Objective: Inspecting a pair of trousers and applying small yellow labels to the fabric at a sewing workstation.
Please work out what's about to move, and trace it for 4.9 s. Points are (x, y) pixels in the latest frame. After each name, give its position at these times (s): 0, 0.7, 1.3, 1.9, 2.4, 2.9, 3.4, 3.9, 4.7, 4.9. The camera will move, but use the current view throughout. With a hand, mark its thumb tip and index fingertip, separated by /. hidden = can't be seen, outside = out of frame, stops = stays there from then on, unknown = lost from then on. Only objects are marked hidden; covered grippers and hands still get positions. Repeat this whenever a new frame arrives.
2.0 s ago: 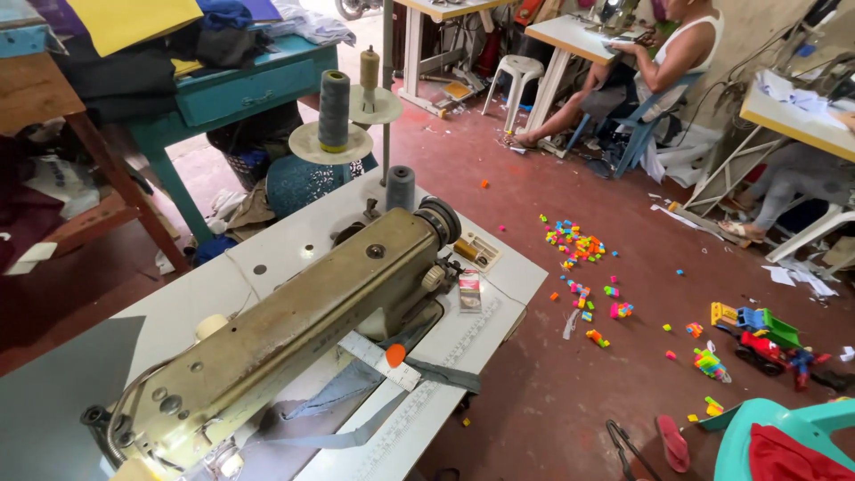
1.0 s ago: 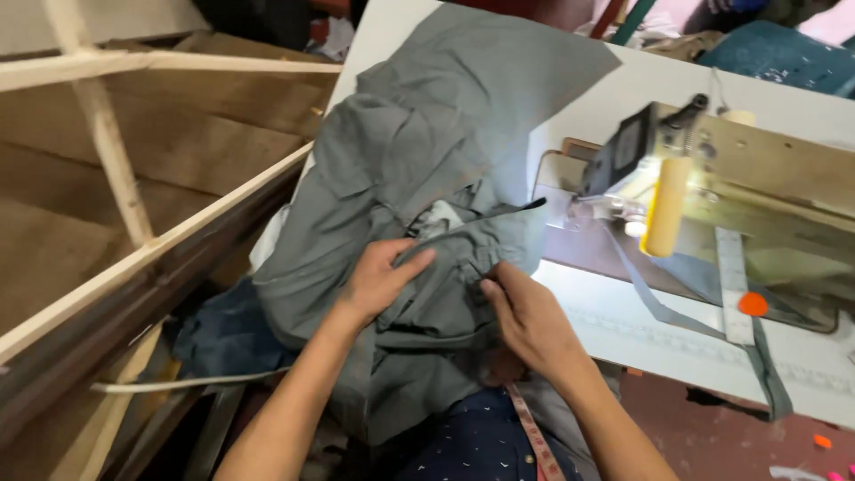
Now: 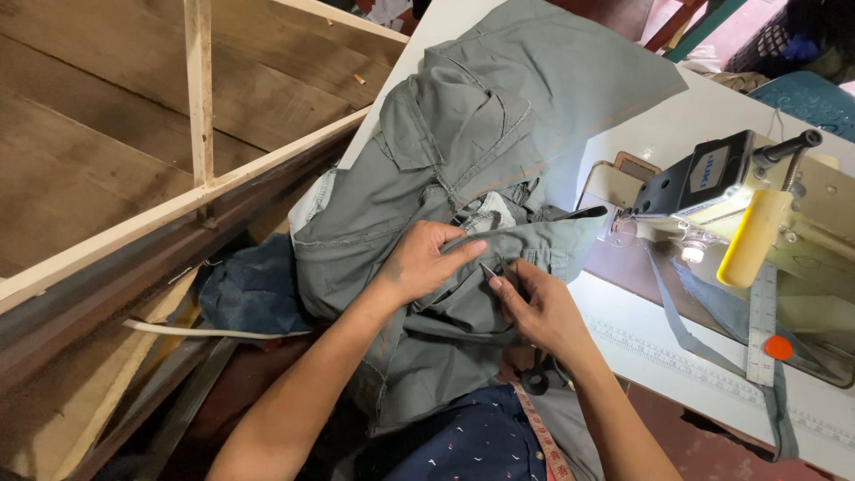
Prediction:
grey trousers: (452, 207) (455, 209) (455, 207) (459, 209) (588, 178) (579, 161) (514, 204) (510, 204) (500, 208) (502, 208)
left hand: (480, 246)/(453, 267) (490, 274)/(471, 269) (474, 264)/(460, 277) (472, 260)/(454, 280) (463, 287)/(456, 269) (441, 277)/(444, 263) (478, 289)/(464, 251) (476, 288)/(471, 278) (480, 289)/(480, 281) (479, 290)/(479, 284)
right hand: (496, 279)/(503, 297) (494, 279)/(501, 295) (498, 288)/(506, 300) (490, 284)/(498, 302) (477, 282)/(486, 293) (491, 286)/(510, 297) (494, 286)/(498, 285) (492, 284)/(497, 286) stops

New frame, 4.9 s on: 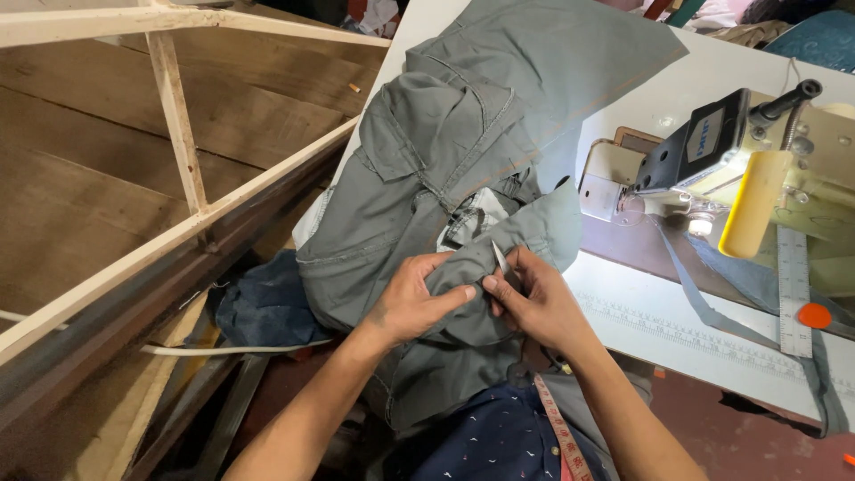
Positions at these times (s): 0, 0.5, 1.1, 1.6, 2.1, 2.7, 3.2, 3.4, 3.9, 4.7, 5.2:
metal scissors: (508, 274) (512, 276) (514, 274) (516, 296) (520, 285) (515, 277) (516, 267) (515, 270) (516, 271) (532, 269) (518, 276)
left hand: (473, 286)/(473, 279) (470, 286)/(468, 257) (479, 282)/(479, 275) (461, 274)/(459, 237) (463, 254)/(471, 252) (470, 255)/(473, 258) (470, 258)/(464, 242) (476, 263)/(460, 234) (478, 265)/(473, 260) (478, 274)/(474, 266) (486, 279)/(487, 268)
right hand: (485, 280)/(492, 283) (490, 276)/(501, 275) (493, 281)/(502, 281) (504, 298)/(508, 295) (513, 281)/(520, 287) (504, 272)/(511, 278) (503, 267)/(509, 268) (504, 266)/(510, 269) (499, 269)/(505, 274) (513, 269)/(525, 268) (503, 274)/(512, 279)

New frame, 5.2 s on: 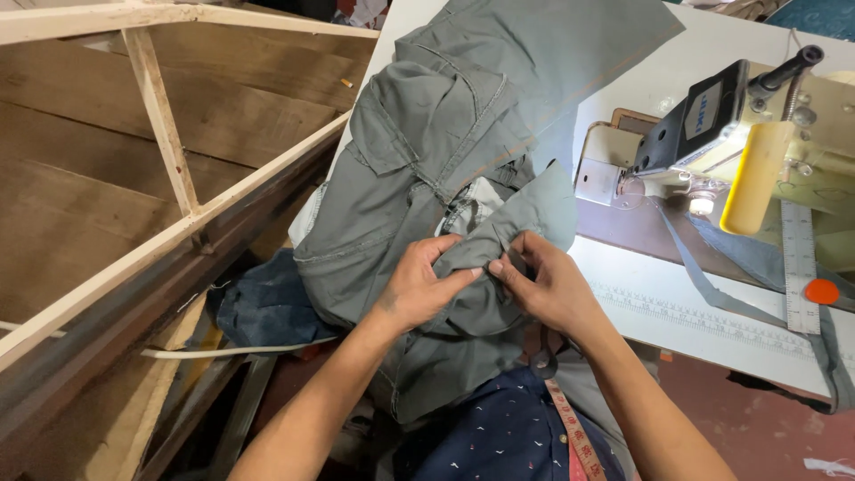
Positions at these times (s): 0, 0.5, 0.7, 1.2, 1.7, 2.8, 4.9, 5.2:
grey trousers: (444, 198) (443, 195) (443, 195) (444, 196) (442, 195) (444, 195) (468, 144) (457, 195)
metal scissors: (514, 265) (515, 269) (518, 267) (532, 262) (527, 262) (520, 249) (617, 308) (579, 287)
left hand: (481, 269)/(482, 258) (474, 276)/(479, 257) (475, 278)/(481, 258) (473, 273)/(478, 260) (475, 251)/(487, 230) (476, 235)/(480, 239) (470, 226)/(457, 206) (496, 249)/(493, 229)
right hand: (499, 263)/(509, 268) (499, 270)/(510, 269) (503, 266)/(513, 269) (509, 266)/(523, 266) (507, 258)/(523, 260) (501, 250)/(519, 245) (624, 304)/(616, 307) (558, 294)/(566, 296)

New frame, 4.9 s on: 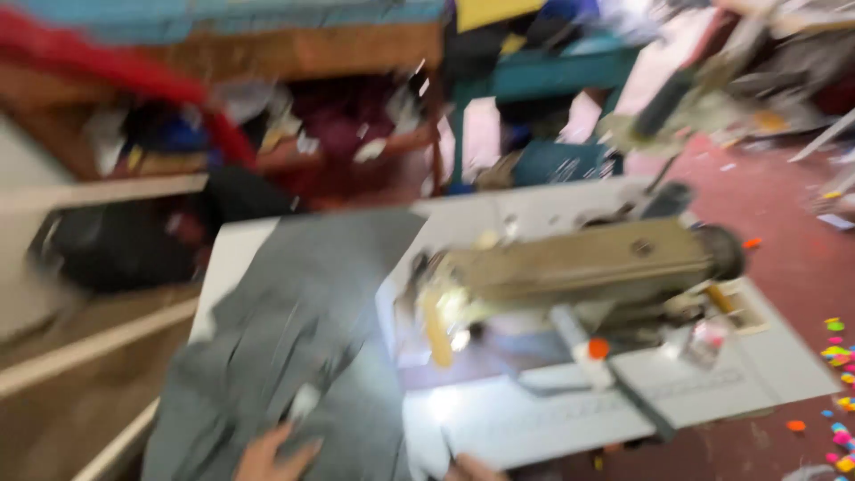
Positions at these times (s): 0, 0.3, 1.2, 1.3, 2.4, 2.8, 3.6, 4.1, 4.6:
grey trousers: (294, 367) (276, 426) (265, 435) (264, 437) (266, 435) (270, 434) (264, 437) (255, 439) (265, 437)
metal scissors: (450, 454) (413, 453) (392, 449) (385, 452) (380, 453) (388, 448) (395, 445) (397, 441) (385, 431)
left hand: (317, 439)/(307, 422) (325, 457)/(321, 439) (327, 468)/(326, 452) (336, 467)/(334, 448) outside/(328, 472) outside/(326, 475) outside/(327, 477) (303, 464)/(315, 449) (307, 458)/(320, 456)
right hand: (452, 449)/(450, 453) (398, 469)/(408, 466) (373, 454)/(391, 455) (367, 454)/(383, 458) (358, 459)/(370, 465) (375, 456)/(386, 456) (379, 453)/(390, 450) (380, 447)/(398, 443) (369, 435)/(385, 431)

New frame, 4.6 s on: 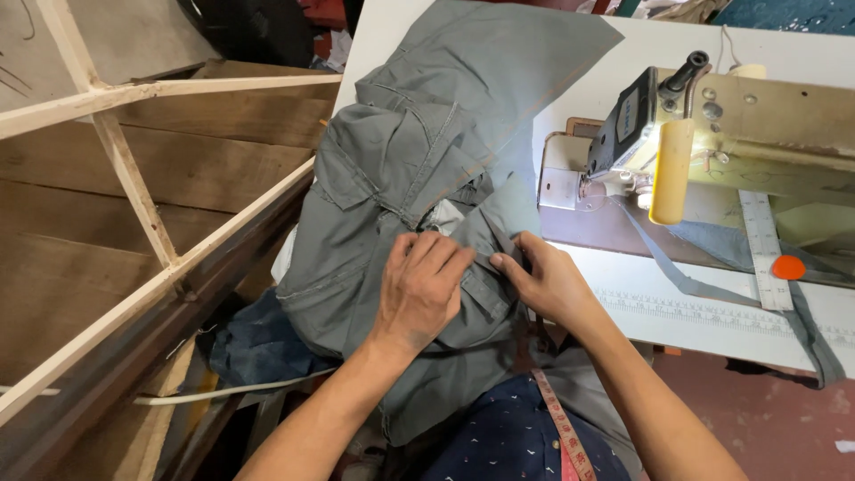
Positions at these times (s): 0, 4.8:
grey trousers: (407, 224) (413, 156)
metal scissors: (516, 262) (697, 289)
left hand: (456, 258)/(470, 260) (437, 232)/(401, 198)
right hand: (499, 259)/(514, 262) (568, 261)/(578, 244)

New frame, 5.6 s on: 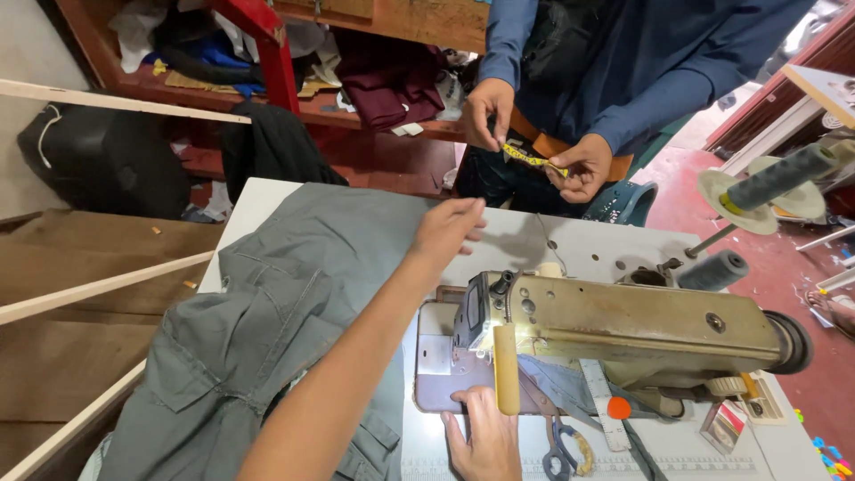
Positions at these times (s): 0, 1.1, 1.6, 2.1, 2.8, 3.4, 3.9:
yellow name label: (534, 160) (401, 322) (440, 396) (448, 410) (456, 435) (459, 440) (460, 440)
left hand: (478, 205)/(482, 208) (391, 318)/(404, 316) (435, 390)/(438, 393) (441, 394)/(442, 394) (447, 403)/(446, 401) (437, 401)/(439, 410) (421, 391)/(426, 399)
right hand: (449, 414)/(455, 400) (451, 410)/(456, 400) (461, 415)/(461, 403) (454, 418)/(459, 417) (458, 415)/(461, 417) stops

